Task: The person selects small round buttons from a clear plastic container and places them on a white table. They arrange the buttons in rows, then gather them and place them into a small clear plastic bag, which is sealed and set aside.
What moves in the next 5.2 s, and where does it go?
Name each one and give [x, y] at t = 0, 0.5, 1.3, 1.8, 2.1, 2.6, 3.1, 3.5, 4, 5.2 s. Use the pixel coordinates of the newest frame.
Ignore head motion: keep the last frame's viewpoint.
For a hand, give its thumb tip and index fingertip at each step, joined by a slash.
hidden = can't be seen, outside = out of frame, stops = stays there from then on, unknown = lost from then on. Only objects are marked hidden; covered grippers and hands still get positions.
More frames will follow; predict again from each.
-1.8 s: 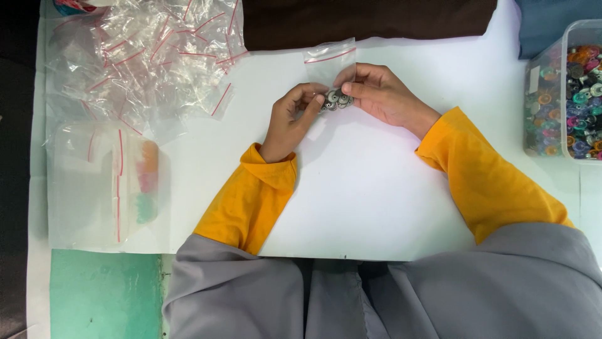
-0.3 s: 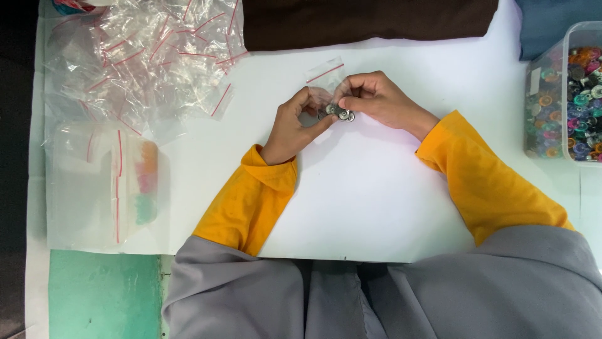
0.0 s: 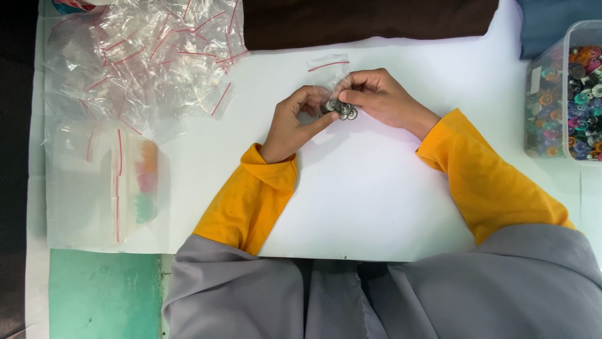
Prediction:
small clear zip bag of dark buttons: [334, 93] [339, 91] [335, 92] [333, 102] [328, 107] [330, 114] [335, 116] [336, 117] [342, 126] [333, 114]
left hand: [339, 115]/[328, 98] [333, 108]/[329, 104] [329, 108]/[328, 100] [327, 118]/[332, 104] [320, 95]/[323, 94] [320, 94]/[318, 98] [323, 96]/[318, 104] [325, 97]/[322, 98] [341, 107]/[333, 99] [314, 90]/[311, 99]
right hand: [336, 98]/[333, 98] [341, 101]/[336, 93] [345, 99]/[340, 91] [347, 86]/[347, 81] [351, 85]/[349, 81] [351, 91]/[351, 87] [351, 84]/[349, 85] [350, 92]/[357, 90] [340, 104]/[345, 100] [352, 87]/[358, 88]

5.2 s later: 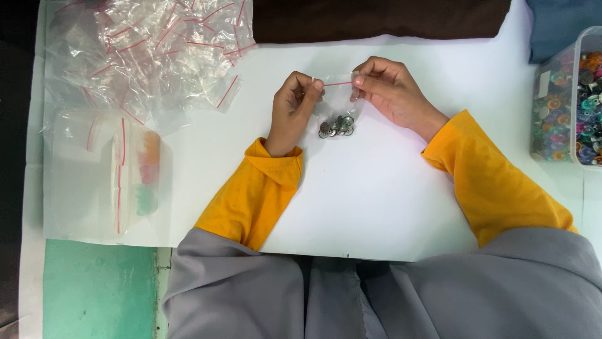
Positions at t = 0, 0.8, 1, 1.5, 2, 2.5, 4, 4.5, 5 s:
small clear zip bag of dark buttons: [336, 108] [341, 125] [335, 118] [335, 112] [332, 109] [283, 132] [103, 216] [100, 218] [115, 211]
left hand: [318, 83]/[315, 93] [342, 102]/[338, 102] [329, 92]/[329, 98] [325, 87]/[320, 98] [315, 87]/[317, 96] [277, 148]/[269, 142] [105, 242]/[73, 233] [80, 243]/[77, 245] [127, 230]/[116, 225]
right hand: [355, 82]/[361, 84] [345, 97]/[345, 96] [345, 93]/[345, 93] [350, 88]/[352, 88] [339, 119]/[339, 96] [287, 144]/[283, 136] [82, 215]/[84, 225] [82, 213]/[90, 216] [87, 215]/[95, 219]

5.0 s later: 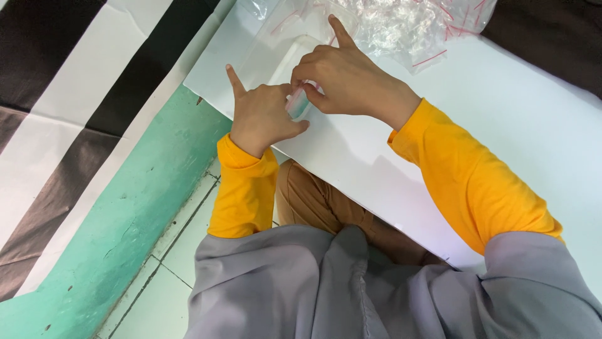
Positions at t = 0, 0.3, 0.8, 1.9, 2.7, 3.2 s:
left hand: [306, 120]/[290, 111] [300, 124]/[297, 96] [288, 123]/[292, 120] [345, 128]/[345, 111] [414, 137]/[422, 120] [564, 184]/[577, 160]
right hand: [307, 86]/[301, 94] [310, 85]/[303, 93] [318, 83]/[309, 90] [350, 115]/[344, 102] [434, 145]/[435, 119] [584, 183]/[596, 161]

